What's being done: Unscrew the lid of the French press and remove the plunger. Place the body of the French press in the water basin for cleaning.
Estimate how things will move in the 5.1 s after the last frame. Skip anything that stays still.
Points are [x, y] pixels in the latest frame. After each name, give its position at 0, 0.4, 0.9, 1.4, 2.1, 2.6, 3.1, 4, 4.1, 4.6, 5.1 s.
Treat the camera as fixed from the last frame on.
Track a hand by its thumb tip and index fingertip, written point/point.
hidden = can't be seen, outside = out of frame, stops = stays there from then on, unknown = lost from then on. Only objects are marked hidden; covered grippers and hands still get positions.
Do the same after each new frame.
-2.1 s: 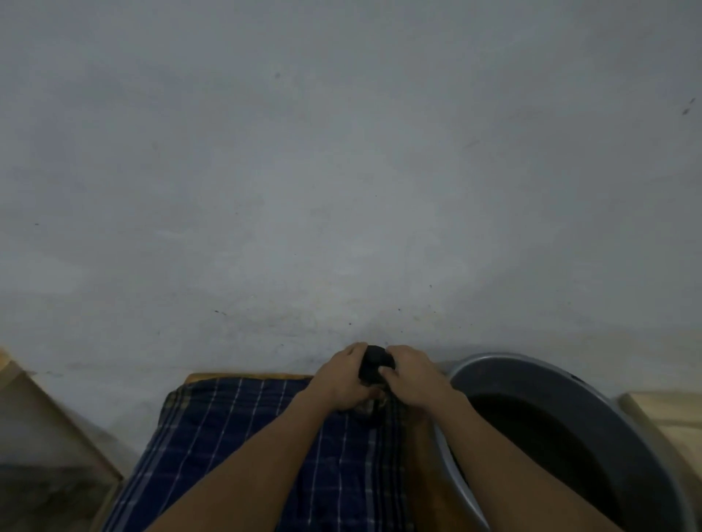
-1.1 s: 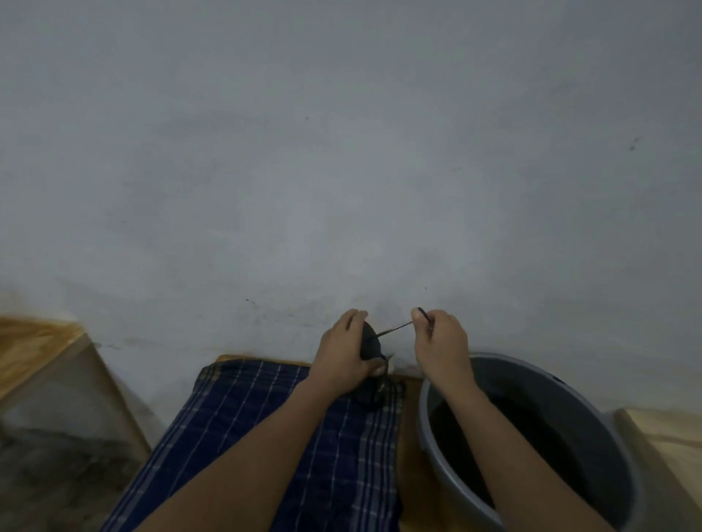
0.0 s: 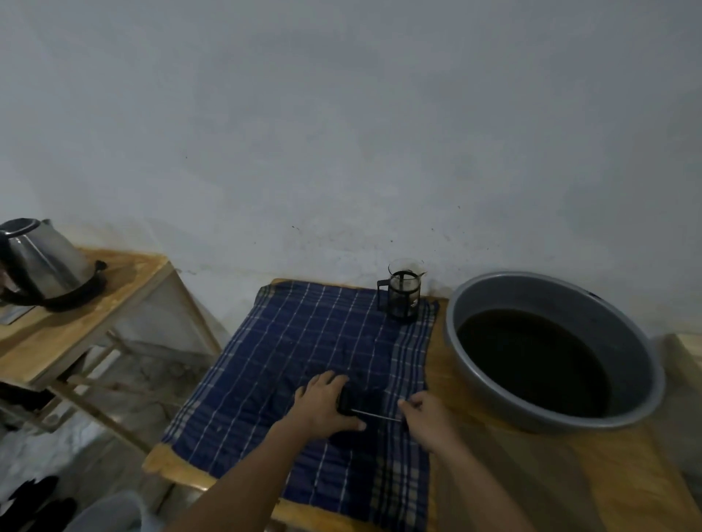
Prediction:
glass French press body with black frame: [404, 296] [404, 296] [400, 287] [444, 272] [517, 366] [518, 352] [518, 351] [531, 351] [526, 350] [520, 353] [531, 343]
French press plunger with black lid: [362, 412] [363, 391] stops
left hand: [367, 422]/[347, 374] [370, 303]/[356, 286] [381, 292]/[383, 292] [428, 253]/[430, 254] [503, 341]/[498, 346] [513, 332]/[512, 342] [510, 320]/[495, 347] [525, 322]/[519, 339] [512, 319]/[504, 330] [507, 323]/[501, 337] [522, 321]/[493, 343]
right hand: [400, 395]/[402, 405] [394, 283]/[405, 273] [390, 282]/[416, 261] [471, 240]/[496, 249] [546, 348]/[546, 367] [541, 328]/[541, 344] [545, 326]/[541, 344] [570, 333]/[558, 353] [562, 340]/[552, 349] [553, 335]/[546, 346] [558, 323]/[550, 343]

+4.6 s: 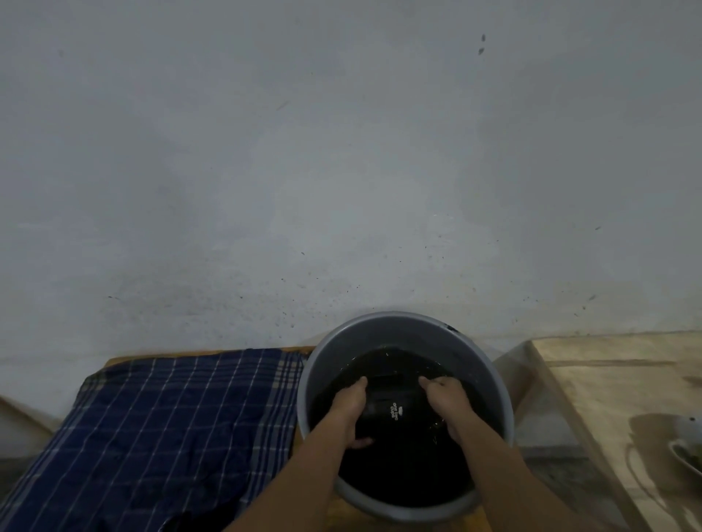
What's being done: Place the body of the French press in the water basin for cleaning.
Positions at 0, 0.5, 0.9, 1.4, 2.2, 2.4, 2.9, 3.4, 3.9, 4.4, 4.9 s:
glass French press body with black frame: [393, 404] [402, 391] [395, 398] [410, 403] [406, 402] [395, 394] [403, 400] [404, 391] [404, 404] [399, 403] [405, 411]
left hand: [372, 376]/[371, 391] [386, 372]/[366, 396] [382, 372]/[376, 390] [400, 385]/[367, 383] [389, 360]/[380, 381] [371, 372]/[368, 396] [402, 388]/[375, 382] [396, 378]/[366, 378] [386, 382]/[369, 395] [383, 369]/[378, 399] [393, 391]/[373, 395]
right hand: [422, 377]/[417, 390] [423, 364]/[419, 388] [413, 372]/[417, 383] [438, 375]/[438, 397] [435, 378]/[429, 400] [426, 374]/[429, 395] [434, 375]/[429, 399] [427, 372]/[420, 391] [422, 382]/[426, 392] [431, 384]/[426, 405] [437, 388]/[456, 392]

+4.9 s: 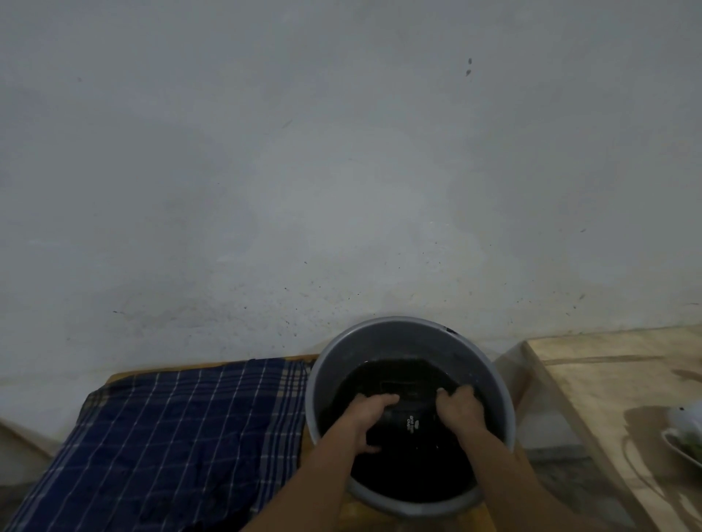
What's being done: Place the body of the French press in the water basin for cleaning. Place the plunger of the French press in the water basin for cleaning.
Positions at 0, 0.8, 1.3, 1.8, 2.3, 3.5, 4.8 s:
glass French press body with black frame: [410, 412] [392, 384] [396, 325] [404, 295] [397, 310] [274, 345] [278, 366]
left hand: [399, 393]/[379, 398] [399, 361]/[366, 339] [410, 317]/[385, 265] [421, 284]/[400, 221] [397, 310]/[386, 248] [260, 363]/[259, 348] outside/[214, 501]
right hand: [441, 389]/[459, 393] [412, 374]/[402, 382] [412, 338]/[395, 343] [424, 311]/[404, 314] [415, 330]/[387, 331] [242, 348]/[273, 298] outside

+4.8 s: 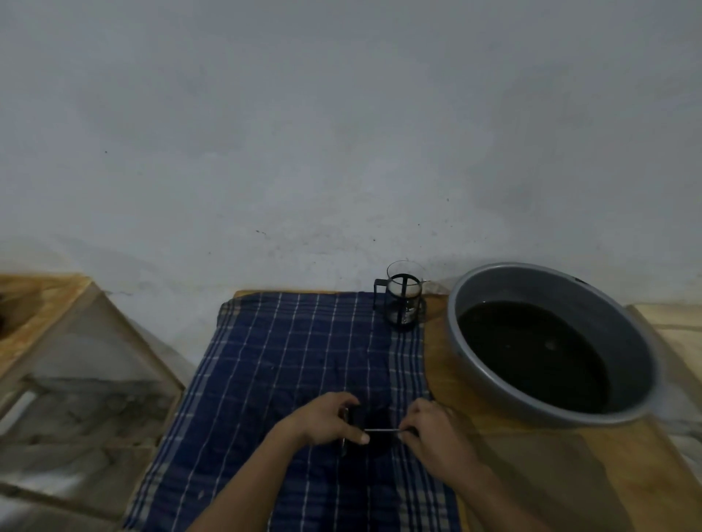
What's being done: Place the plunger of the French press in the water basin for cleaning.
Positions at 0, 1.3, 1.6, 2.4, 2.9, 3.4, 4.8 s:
French press plunger with black lid: [371, 430] [538, 342] [523, 358] [523, 367] [522, 360] [522, 365] [522, 358]
left hand: [372, 435]/[361, 397] [516, 305]/[517, 332] [501, 327]/[485, 338] [504, 346]/[487, 354] [497, 353]/[485, 343] [503, 340]/[494, 357] [500, 354]/[487, 351]
right hand: [396, 427]/[394, 425] [546, 361]/[547, 322] [552, 379]/[545, 337] [548, 365]/[544, 336] [547, 364]/[545, 337] [543, 366]/[537, 333] [544, 363]/[548, 321]

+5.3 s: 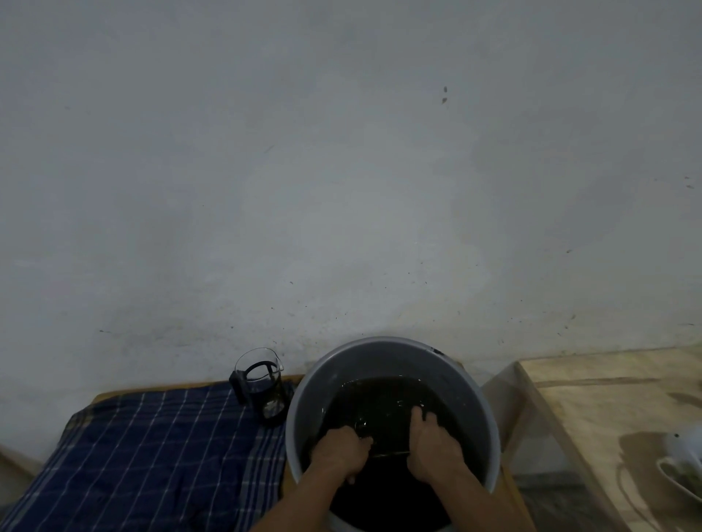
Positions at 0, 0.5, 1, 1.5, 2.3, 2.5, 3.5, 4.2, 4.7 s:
French press plunger with black lid: [389, 454] [385, 442] [385, 444] [385, 450] [392, 462] [393, 464] [384, 386] [366, 412] [354, 419]
left hand: [369, 436]/[356, 453] [363, 438]/[352, 433] [365, 437]/[347, 425] [362, 450]/[351, 435] [375, 454]/[360, 457] [377, 453]/[357, 467] [351, 390]/[353, 378] [339, 413]/[337, 408] [331, 413]/[322, 411]
right hand: [408, 452]/[412, 405] [405, 445]/[410, 415] [404, 449]/[413, 401] [406, 448]/[418, 391] [411, 463]/[410, 425] [410, 461]/[412, 419] [411, 382]/[406, 346] [393, 405]/[390, 383] [380, 418]/[379, 393]

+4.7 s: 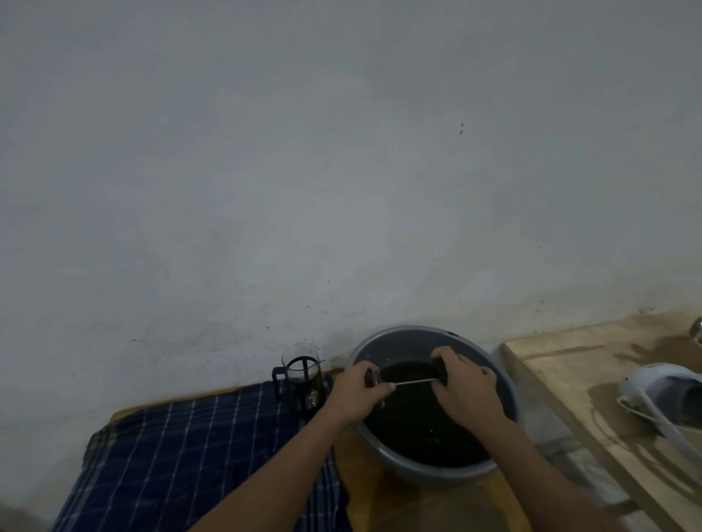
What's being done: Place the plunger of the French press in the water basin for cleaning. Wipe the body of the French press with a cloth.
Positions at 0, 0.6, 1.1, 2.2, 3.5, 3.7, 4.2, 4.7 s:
glass French press body with black frame: [303, 381] [303, 381] [303, 381] [289, 380] outside outside outside outside
French press plunger with black lid: [414, 382] [366, 391] [317, 430] [267, 495] stops
brown wiping cloth: [455, 516] [455, 516] [455, 516] hidden outside outside outside outside
left hand: [392, 381]/[383, 381] [341, 362]/[346, 377] [293, 413]/[279, 440] [262, 383]/[268, 377] outside outside outside outside
right hand: [434, 378]/[430, 359] [381, 395]/[385, 370] [330, 442]/[330, 409] [273, 378]/[304, 342] outside outside outside outside

